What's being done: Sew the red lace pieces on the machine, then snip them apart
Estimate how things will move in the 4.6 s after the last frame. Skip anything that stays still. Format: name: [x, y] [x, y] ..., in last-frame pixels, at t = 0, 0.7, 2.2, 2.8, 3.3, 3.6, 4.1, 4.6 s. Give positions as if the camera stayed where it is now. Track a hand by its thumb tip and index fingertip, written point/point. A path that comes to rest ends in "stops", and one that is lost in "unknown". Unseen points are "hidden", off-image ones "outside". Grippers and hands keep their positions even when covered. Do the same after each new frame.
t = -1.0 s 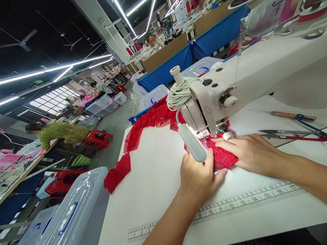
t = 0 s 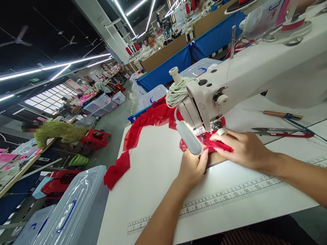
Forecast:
left hand: [207, 149]/[209, 158] [208, 150]/[210, 160] [236, 188]/[213, 166] [240, 190]/[215, 161] [233, 182]/[213, 154] [230, 179]/[210, 151] [240, 184]/[212, 150] [237, 183]/[211, 149]
right hand: [218, 142]/[214, 141] [216, 151]/[210, 145] [227, 156]/[216, 155] unknown

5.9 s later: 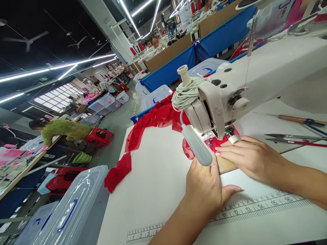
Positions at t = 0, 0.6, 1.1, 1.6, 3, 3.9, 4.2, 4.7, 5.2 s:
red lace piece: [215, 144] [212, 143] [209, 143] [209, 143] [176, 216] [165, 197] [193, 180] [208, 185] [212, 179]
left hand: [250, 195]/[219, 150] [245, 186]/[216, 149] [238, 182]/[212, 151] [236, 176]/[212, 145] outside [140, 186]/[149, 169] [165, 173]/[174, 160] [179, 165]/[184, 167] [177, 164]/[185, 160]
right hand: [239, 156]/[220, 157] [239, 153]/[219, 153] [236, 152]/[217, 150] [233, 151]/[215, 150] unknown

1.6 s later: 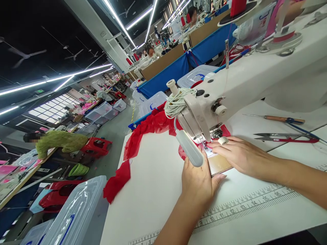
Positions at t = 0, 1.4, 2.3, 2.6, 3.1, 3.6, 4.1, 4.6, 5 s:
red lace piece: [203, 146] [175, 220] [164, 202] [188, 183] [202, 186] [206, 180] [202, 178] [208, 175] [217, 171]
left hand: [228, 176]/[206, 147] outside [139, 193]/[147, 175] [162, 177]/[170, 164] [175, 169]/[180, 170] [174, 168]/[181, 164] [172, 170]/[172, 165] [175, 170]/[176, 167] [183, 169]/[182, 167]

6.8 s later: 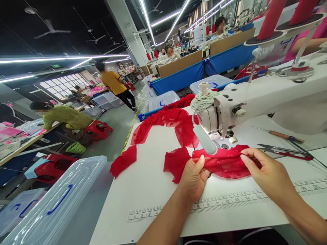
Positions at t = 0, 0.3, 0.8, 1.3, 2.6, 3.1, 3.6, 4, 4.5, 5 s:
red lace piece: [225, 163] [225, 163] [217, 161] [220, 172] [197, 184] [188, 238] outside outside outside hidden
red lace piece: [176, 163] [176, 163] [176, 163] [176, 163] [176, 163] [176, 187] [177, 204] [177, 204] [179, 210] outside
red lace piece: [186, 134] [186, 134] [186, 134] [186, 134] [186, 134] [186, 134] [186, 134] [186, 134] [186, 134] [180, 170]
red-handled thread snips: [285, 152] [285, 152] [285, 152] [285, 152] [285, 152] [277, 152] outside outside outside outside
left hand: [210, 153]/[217, 156] [215, 158]/[218, 158] [189, 146]/[189, 157] [206, 155]/[208, 160] [175, 142]/[177, 153] unknown
right hand: [244, 157]/[240, 157] [243, 157]/[241, 158] [242, 160]/[241, 165] [217, 173]/[214, 170] unknown

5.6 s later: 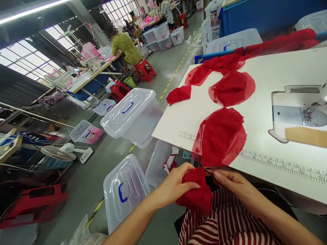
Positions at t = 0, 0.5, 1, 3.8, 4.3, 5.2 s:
red lace piece: [220, 137] [220, 137] [205, 176] hidden hidden hidden
red lace piece: [232, 88] [232, 88] [218, 123] hidden hidden hidden
red-handled thread snips: [214, 173] [228, 178] [245, 183] [255, 199] [208, 176] hidden
left hand: [201, 184]/[196, 180] [225, 115]/[225, 109] [209, 171]/[208, 167] [202, 155]/[204, 154] [184, 197]/[188, 198] [209, 174]/[208, 171]

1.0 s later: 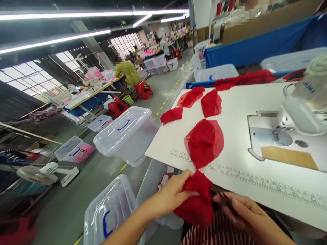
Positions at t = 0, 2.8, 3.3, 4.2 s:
red-handled thread snips: [227, 202] [234, 217] [196, 197] hidden
left hand: [199, 191]/[198, 187] [193, 174]/[194, 174] [176, 223]/[180, 225] [199, 195]/[198, 191]
right hand: [227, 199]/[212, 199] [234, 203]/[216, 199] [200, 200]/[192, 203] [257, 238]/outside

